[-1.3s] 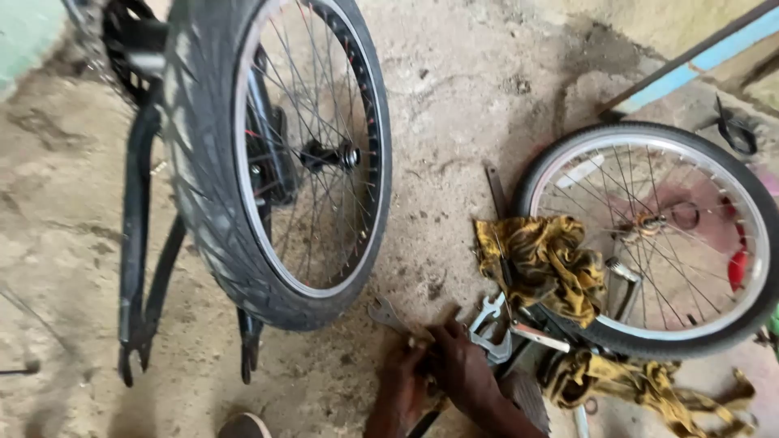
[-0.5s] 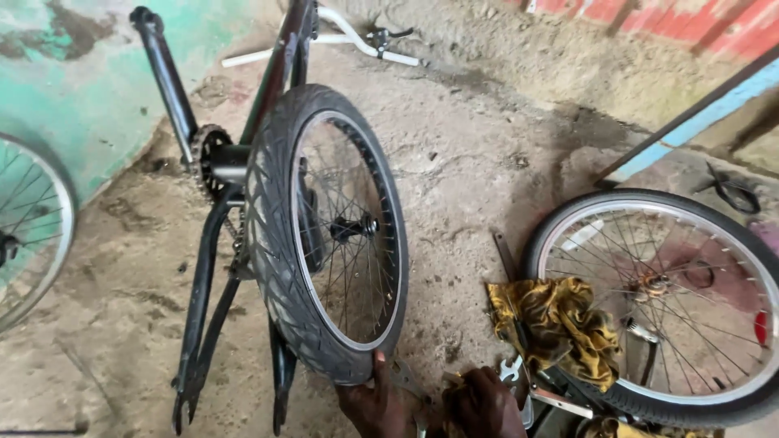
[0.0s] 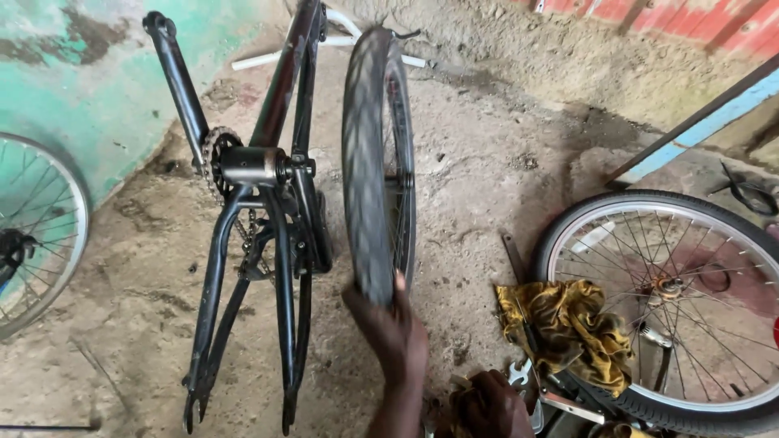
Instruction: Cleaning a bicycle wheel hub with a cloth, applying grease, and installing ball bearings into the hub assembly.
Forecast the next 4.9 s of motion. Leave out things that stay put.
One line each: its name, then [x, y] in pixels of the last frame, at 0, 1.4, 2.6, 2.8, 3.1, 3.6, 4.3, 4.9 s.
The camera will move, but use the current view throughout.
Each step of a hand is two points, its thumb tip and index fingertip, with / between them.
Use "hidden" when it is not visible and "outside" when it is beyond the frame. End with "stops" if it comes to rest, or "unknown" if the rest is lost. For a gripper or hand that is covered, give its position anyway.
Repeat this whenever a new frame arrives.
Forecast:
bicycle wheel with wide black tire and black hub: [380, 170] [347, 129] stops
small stained yellow cloth: [460, 408] [467, 408] [472, 421] [473, 423] [464, 427] [455, 425] [450, 415] [454, 411]
left hand: [403, 274]/[369, 265] [372, 281]/[373, 276] [370, 290]/[371, 283] [369, 289]/[371, 286] [375, 284]/[371, 281] [403, 380]/[413, 389] [412, 378]/[416, 383] [436, 385]/[427, 383]
right hand: [470, 399]/[468, 386] [482, 409]/[478, 406] [486, 420]/[482, 408] [485, 421]/[481, 412] [481, 409]/[483, 400] [455, 398]/[455, 387] [463, 389]/[464, 374] [471, 382]/[475, 380]

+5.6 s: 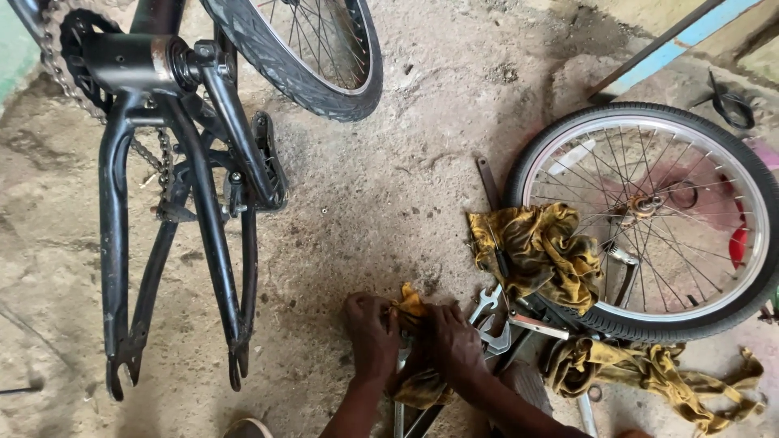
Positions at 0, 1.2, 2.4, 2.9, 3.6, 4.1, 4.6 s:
small stained yellow cloth: [416, 341] [427, 350] outside outside outside outside outside
left hand: [394, 316]/[388, 306] [412, 329]/[426, 325] [318, 430]/[334, 390] [275, 429]/[295, 393] [198, 424]/[226, 390] outside/[286, 434] outside/[306, 420]
right hand: [424, 331]/[426, 308] [444, 365]/[428, 336] outside outside outside outside outside

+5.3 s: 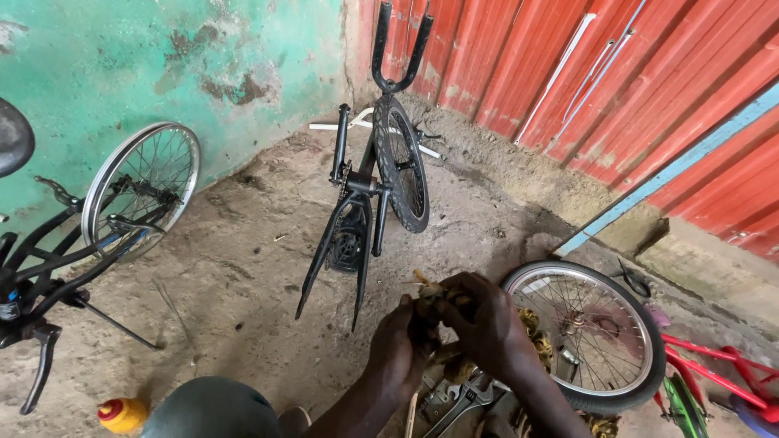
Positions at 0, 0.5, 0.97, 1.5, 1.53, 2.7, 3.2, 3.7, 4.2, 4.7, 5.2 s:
small stained yellow cloth: [441, 307] [451, 304] [438, 308] [451, 296] [452, 296] [472, 287] [483, 286] [467, 281] [482, 258] [469, 247] [470, 245]
small dark metal bearing parts: hidden hidden hidden hidden hidden hidden hidden [444, 304] [456, 280] stops
left hand: [404, 298]/[425, 311] [433, 313]/[432, 304] [418, 303]/[433, 305] [426, 303]/[437, 309] [427, 302]/[438, 309] [423, 303]/[425, 316] [434, 328]/[428, 336] [444, 279]/[455, 284] [464, 261]/[464, 260] [446, 240]/[458, 262] [457, 252]/[462, 257]
right hand: [438, 308]/[443, 298] [442, 324]/[448, 301] [438, 320]/[449, 305] [451, 303]/[464, 308] [451, 303]/[463, 308] [459, 283]/[470, 292] [472, 290]/[487, 294] [456, 290]/[460, 276] [461, 261]/[476, 255] [461, 245]/[464, 251] [460, 248]/[463, 251]

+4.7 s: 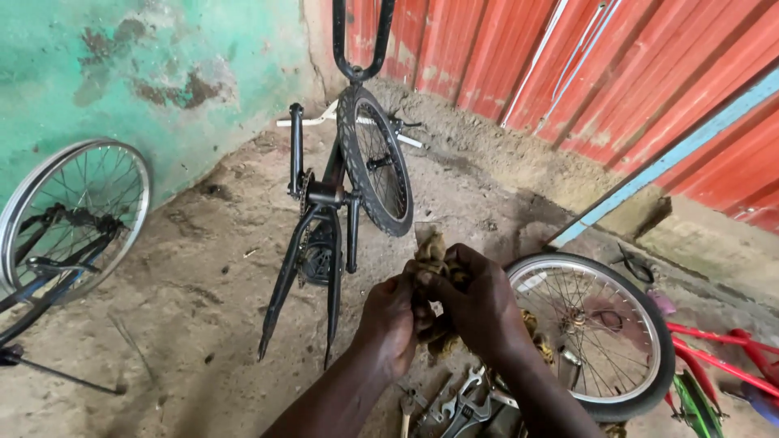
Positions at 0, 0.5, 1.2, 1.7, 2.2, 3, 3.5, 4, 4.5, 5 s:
small stained yellow cloth: [436, 274] [438, 271] [412, 272] [415, 280] [429, 272] [372, 273] [384, 294] [428, 338] [428, 332] [432, 333]
large crumpled yellow rag: [536, 337] [536, 337] [536, 337] [536, 337] [536, 337] [536, 337] [536, 337] [507, 342] [523, 345] outside
left hand: [411, 265]/[427, 292] [423, 281]/[432, 282] [404, 279]/[418, 283] [398, 274]/[417, 280] [411, 271]/[427, 277] [357, 253]/[374, 258] [361, 254]/[370, 268] [407, 281]/[417, 281] [415, 285]/[423, 289] [427, 278]/[434, 290]
right hand: [424, 276]/[429, 282] [424, 279]/[429, 280] [401, 283]/[414, 277] [413, 279]/[423, 284] [418, 270]/[427, 274] [398, 301]/[402, 308] [455, 267]/[453, 265] [521, 345]/[518, 330] [562, 339]/[551, 346] [684, 407]/[690, 413]

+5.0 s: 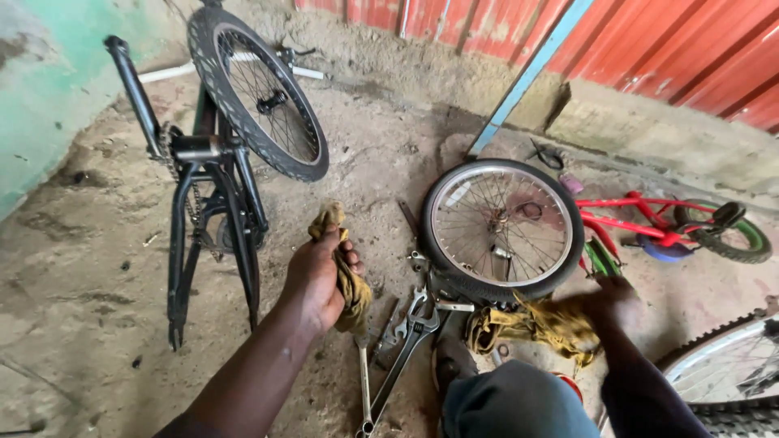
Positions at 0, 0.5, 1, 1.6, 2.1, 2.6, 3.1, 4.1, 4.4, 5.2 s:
small stained yellow cloth: [346, 277] [339, 269] [283, 297] [300, 296] [300, 284] [301, 283] [298, 290] [283, 244] [305, 233] [297, 213]
large crumpled yellow rag: [562, 322] [527, 338] stops
left hand: [327, 222]/[337, 233] [312, 219]/[331, 235] [241, 255]/[286, 248] [246, 254]/[294, 248] [257, 251]/[305, 249] [268, 253]/[303, 255] [257, 255]/[298, 246] [291, 251]/[305, 239] [311, 248]/[322, 264] [296, 214]/[294, 213]
right hand: [590, 276]/[596, 280] [499, 248]/[453, 184] [306, 281]/[322, 277] [317, 277]/[322, 272] [322, 270]/[326, 267] [327, 254]/[333, 254] [314, 274]/[313, 271] [331, 248]/[314, 222] [341, 231]/[301, 225] [346, 209]/[323, 206]

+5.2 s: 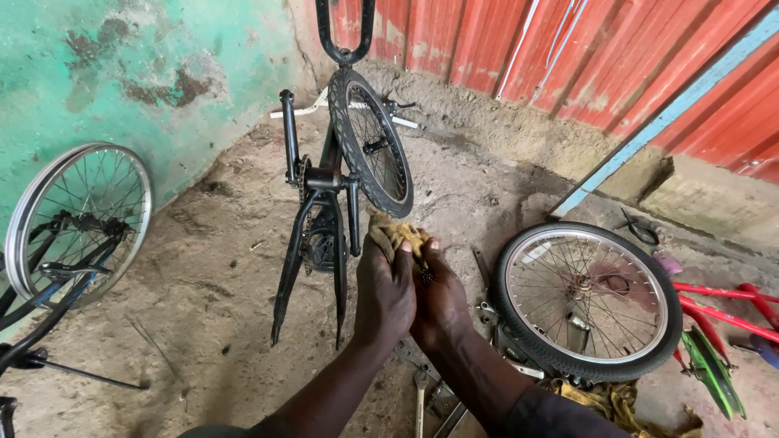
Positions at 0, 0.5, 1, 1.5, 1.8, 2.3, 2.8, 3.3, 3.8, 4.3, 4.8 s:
small stained yellow cloth: [402, 240] [416, 239] [420, 238] [422, 239] [417, 240] [408, 247] [401, 257] [383, 262] [406, 238] [473, 268] [416, 270]
small dark metal bearing parts: [425, 275] [431, 265] [432, 263] [435, 261] [433, 264] [436, 265] [439, 266] hidden hidden hidden hidden
left hand: [407, 241]/[402, 239] [418, 242]/[416, 234] [419, 241]/[427, 239] [404, 235]/[417, 233] [395, 233]/[411, 229] [384, 239]/[395, 227] [378, 234]/[390, 241] [353, 220]/[362, 222] [363, 210]/[390, 203] [443, 259]/[427, 231] [408, 241]/[417, 241]
right hand: [443, 243]/[420, 238] [449, 240]/[420, 232] [450, 241]/[415, 236] [453, 242]/[425, 238] [453, 233]/[421, 225] [444, 237]/[416, 225] [453, 236]/[427, 222] [445, 262]/[424, 261] [409, 276]/[397, 275] [449, 255]/[432, 253] [416, 265]/[412, 282]

